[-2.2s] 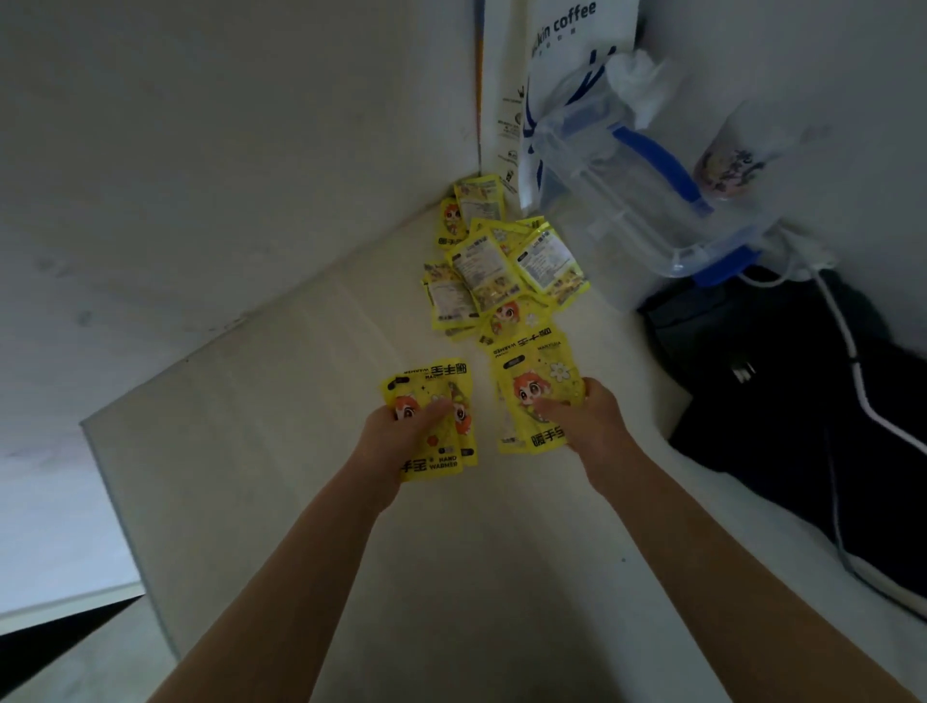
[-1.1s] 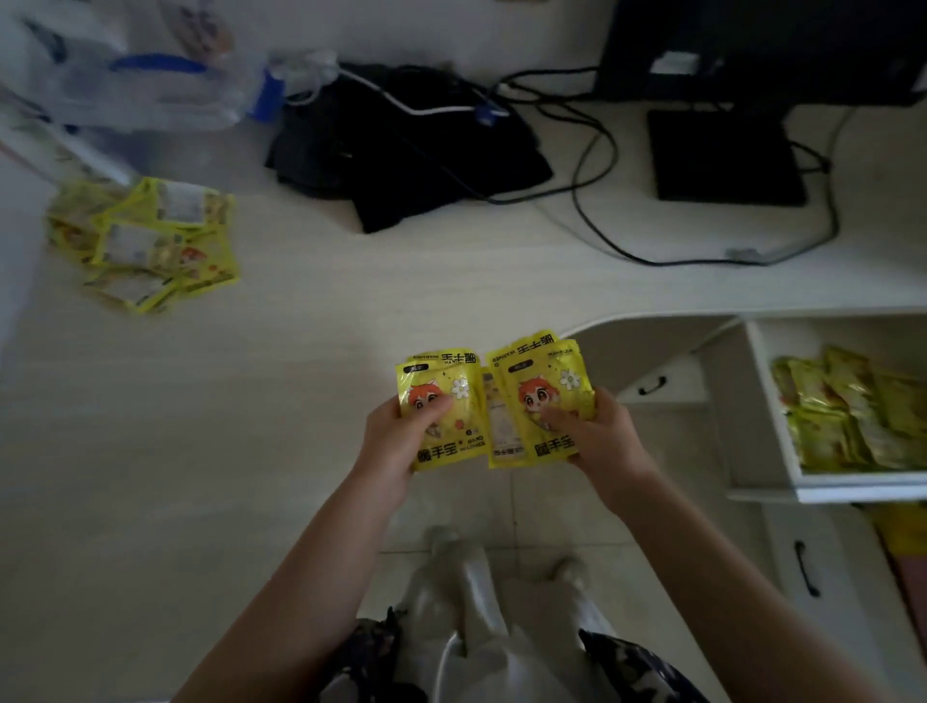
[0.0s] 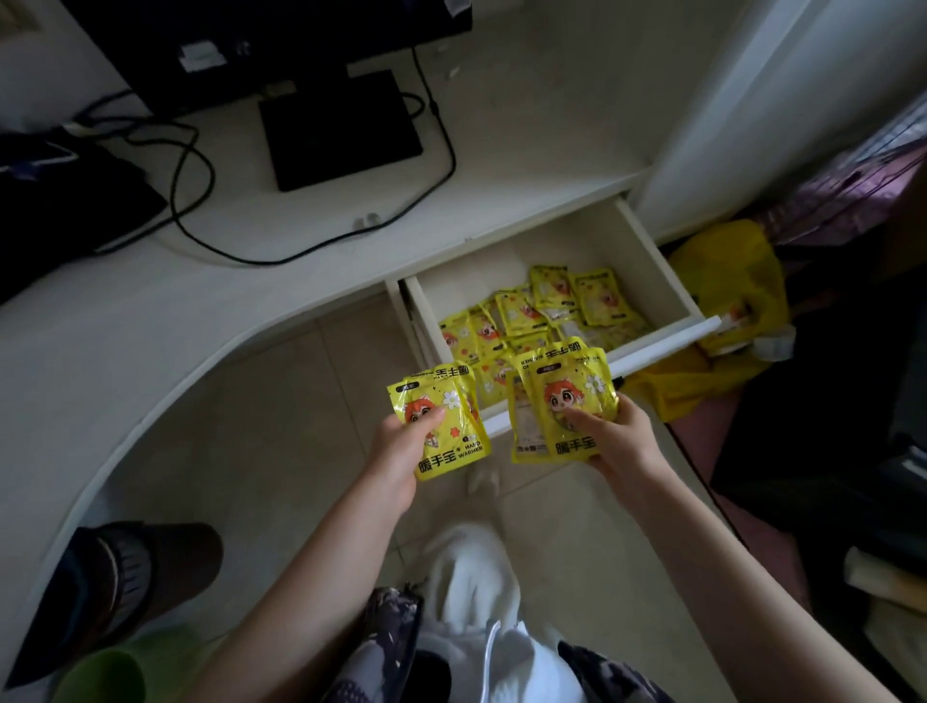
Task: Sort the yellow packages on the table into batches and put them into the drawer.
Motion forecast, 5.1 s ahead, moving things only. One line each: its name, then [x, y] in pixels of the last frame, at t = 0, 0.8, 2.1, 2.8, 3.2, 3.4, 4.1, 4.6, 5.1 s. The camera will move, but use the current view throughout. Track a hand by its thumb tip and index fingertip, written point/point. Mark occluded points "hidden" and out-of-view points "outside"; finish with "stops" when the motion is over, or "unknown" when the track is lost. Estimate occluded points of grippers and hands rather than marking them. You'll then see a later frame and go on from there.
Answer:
bunch of yellow packets: [439, 420] [521, 325] [522, 287] [522, 287] [522, 287] [522, 287] hidden hidden hidden
bunch of yellow packets: [562, 401] [608, 282] [568, 261] [568, 261] [568, 261] [568, 261] hidden hidden hidden
left hand: [448, 412]/[443, 408] [531, 300]/[495, 319] [518, 304]/[496, 295] [402, 442]/[394, 433] [242, 589]/[231, 574] [133, 624]/[123, 611] outside outside outside
right hand: [559, 410]/[570, 395] [610, 273]/[616, 271] [595, 264]/[604, 268] [463, 393]/[441, 378] [304, 497]/[292, 480] [213, 514]/[199, 498] outside outside outside

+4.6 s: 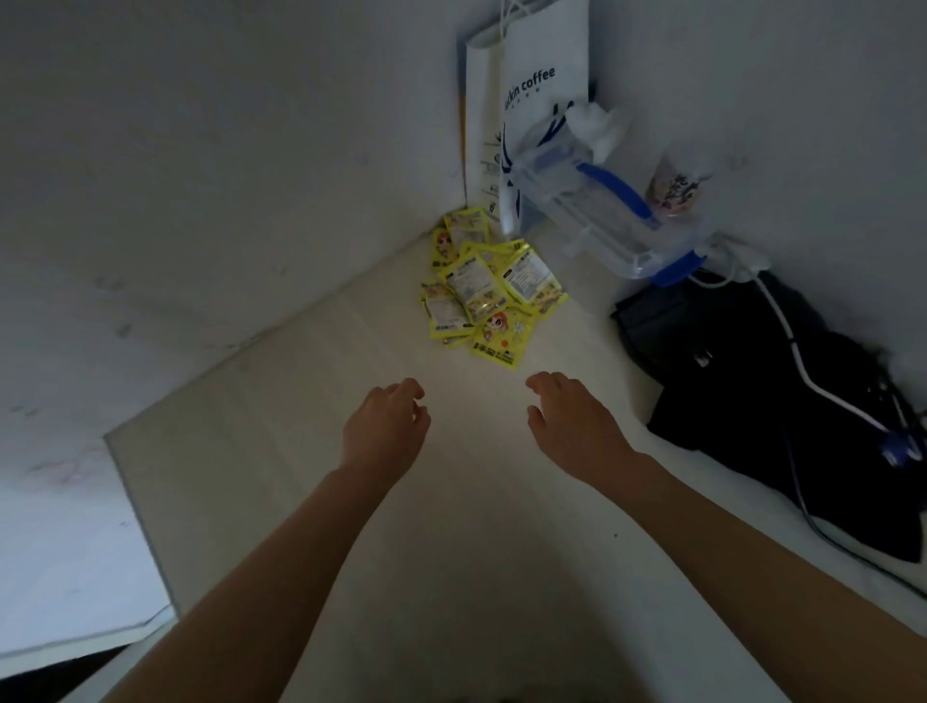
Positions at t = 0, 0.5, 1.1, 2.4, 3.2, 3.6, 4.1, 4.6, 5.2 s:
bunch of yellow packets: [445, 312] [445, 312] [447, 311] [421, 327] [433, 339] [445, 325] [481, 262] [478, 287] [471, 303]
bunch of yellow packets: [477, 287] [477, 287] [467, 285] [522, 337] [501, 333] [531, 314] [520, 288] [520, 303] [530, 319]
left hand: [420, 399]/[420, 387] [425, 315]/[415, 309] [451, 298]/[423, 293] [420, 322]/[405, 319] [424, 337]/[416, 321] [444, 324]/[423, 301] [479, 265]/[477, 258] [476, 283]/[482, 264] [463, 306]/[450, 299]
right hand: [531, 404]/[529, 378] [502, 308]/[508, 304] [463, 289]/[488, 258] [523, 330]/[542, 327] [500, 328]/[508, 315] [532, 311]/[538, 296] [528, 283]/[533, 276] [523, 293]/[535, 289] [535, 309]/[544, 305]

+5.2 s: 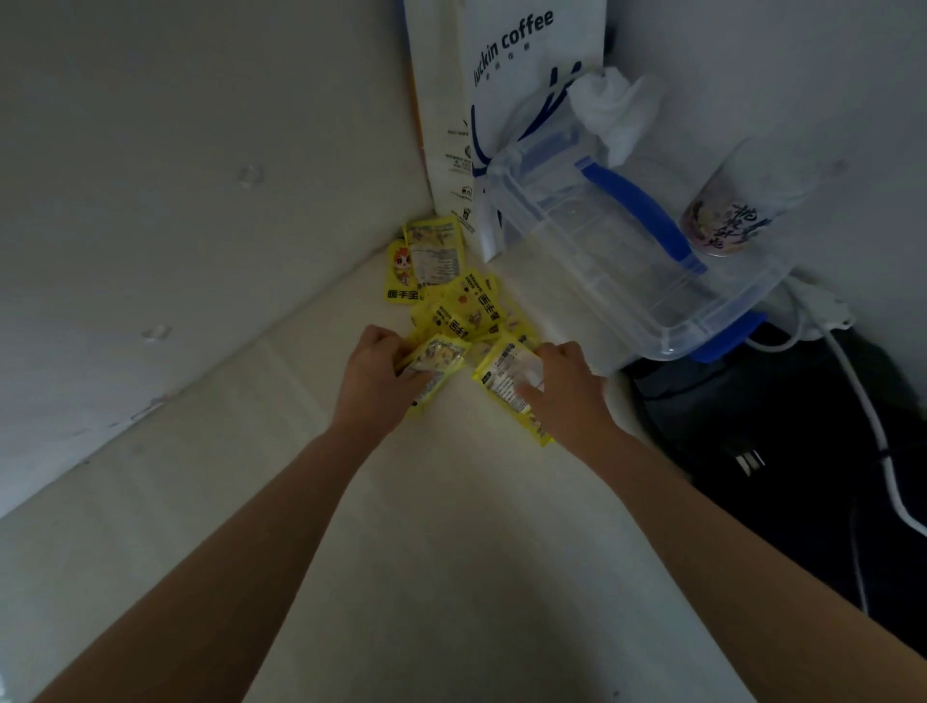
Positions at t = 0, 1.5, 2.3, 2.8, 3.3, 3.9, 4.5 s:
bunch of yellow packets: [433, 365] outside outside outside outside outside outside
bunch of yellow packets: [513, 381] outside outside hidden outside outside outside
left hand: [422, 370]/[405, 357] outside outside outside outside outside outside
right hand: [520, 374]/[532, 363] outside outside outside outside outside outside

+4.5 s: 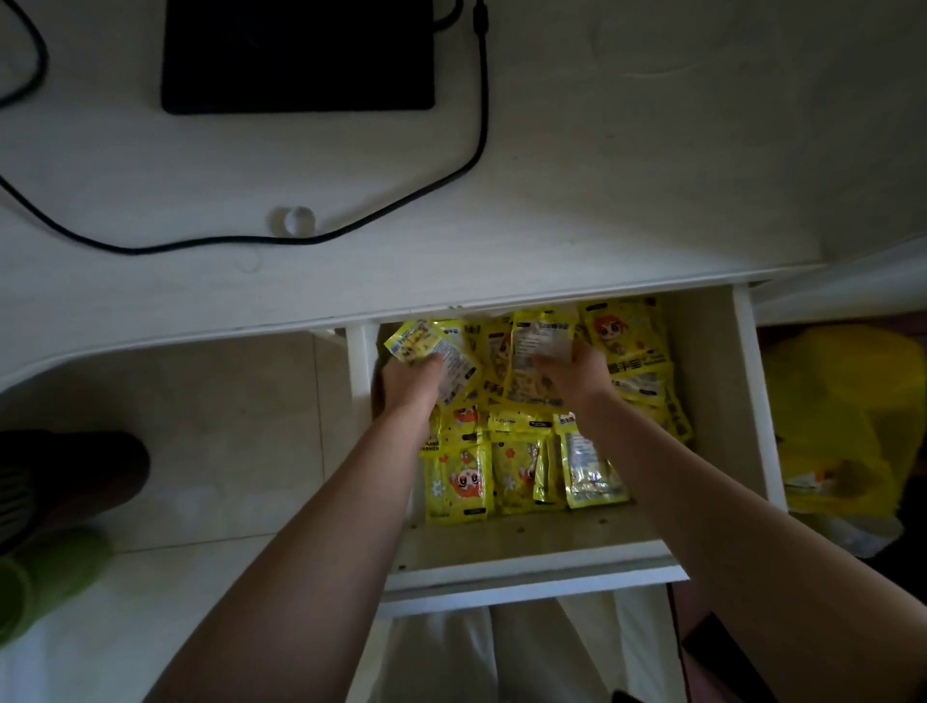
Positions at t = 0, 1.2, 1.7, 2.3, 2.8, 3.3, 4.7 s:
bunch of yellow packets: [439, 359] [422, 376] [422, 376] hidden hidden hidden hidden
bunch of yellow packets: [539, 357] [536, 386] [536, 386] hidden hidden hidden hidden
left hand: [441, 356]/[434, 361] [183, 631]/[191, 589] outside outside outside outside outside
right hand: [528, 358]/[544, 353] [314, 553]/[314, 522] outside outside outside outside outside

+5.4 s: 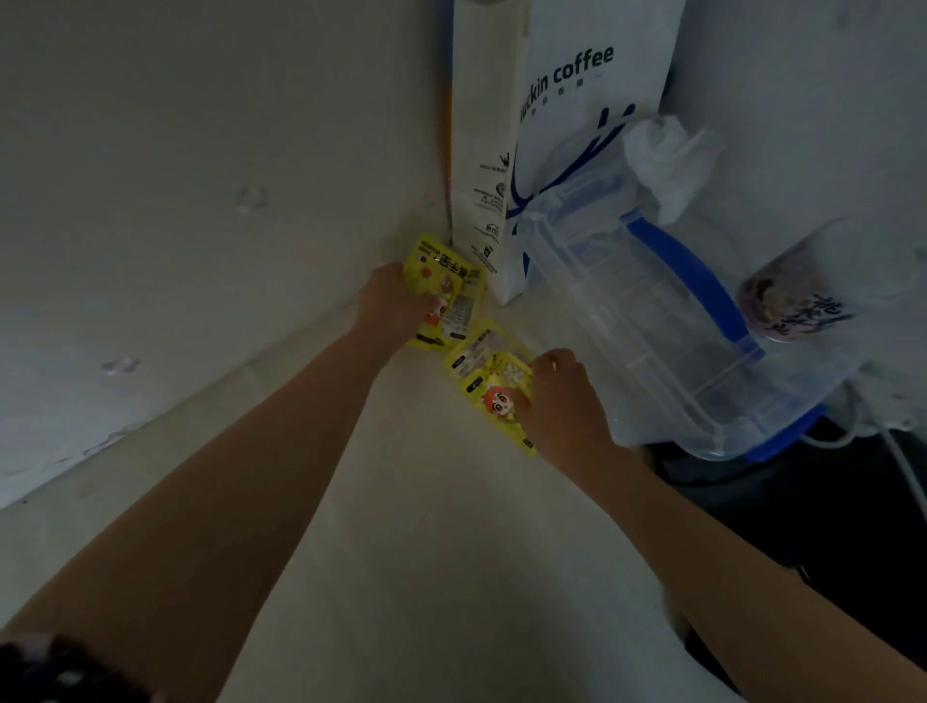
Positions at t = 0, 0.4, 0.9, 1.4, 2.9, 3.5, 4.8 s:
bunch of yellow packets: [442, 291] [451, 303] [444, 314] [433, 316] outside outside hidden
bunch of yellow packets: [495, 386] [483, 383] [496, 393] [512, 392] outside outside hidden
left hand: [442, 300]/[426, 288] [448, 309]/[425, 294] [440, 334]/[417, 292] [440, 328]/[398, 295] outside outside unknown
right hand: [512, 387]/[536, 368] [501, 378]/[515, 361] [507, 389]/[523, 380] [518, 383]/[535, 377] outside outside unknown

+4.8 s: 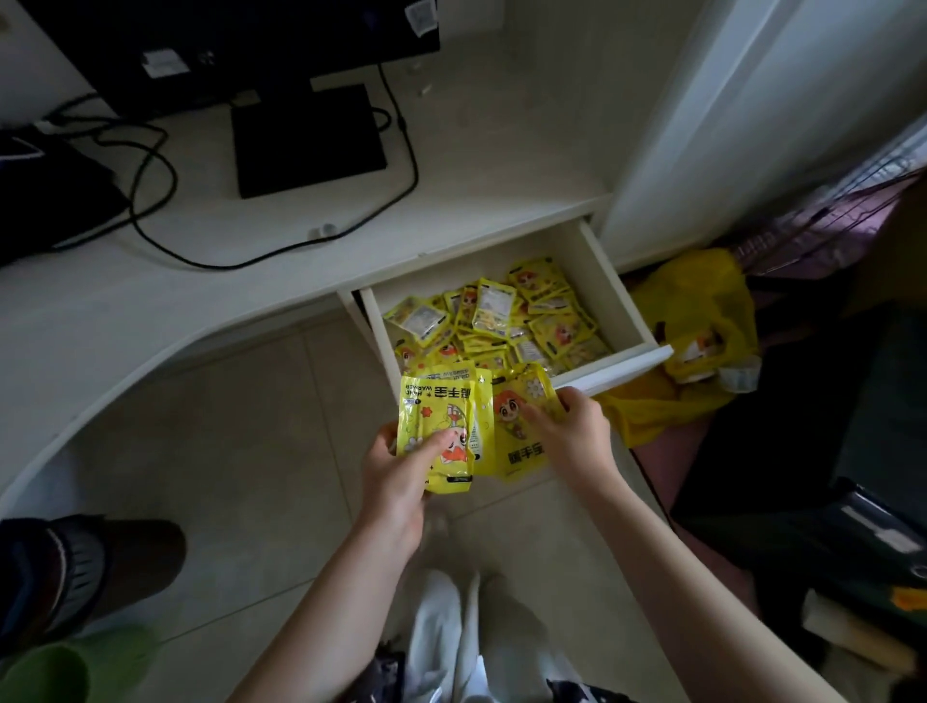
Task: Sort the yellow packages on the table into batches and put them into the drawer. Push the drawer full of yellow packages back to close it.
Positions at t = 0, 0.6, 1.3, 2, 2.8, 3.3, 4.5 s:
bunch of yellow packets: [442, 431] [478, 311] [470, 318] [482, 349] stops
bunch of yellow packets: [523, 419] [539, 309] [523, 305] [533, 319] stops
white drawer with black handle: [510, 322] [510, 322] [510, 322] [510, 322] [510, 322] [510, 336] [488, 295]
left hand: [457, 436]/[435, 421] [496, 284]/[450, 308] [478, 303]/[433, 323] [456, 337]/[447, 337] [495, 437]/[490, 413] [466, 452]/[484, 424] [432, 329]/[437, 333]
right hand: [523, 404]/[538, 412] [544, 284]/[561, 292] [524, 290]/[530, 293] [566, 307]/[560, 299] [583, 399]/[578, 384] [613, 403]/[585, 379] [548, 307]/[581, 309]

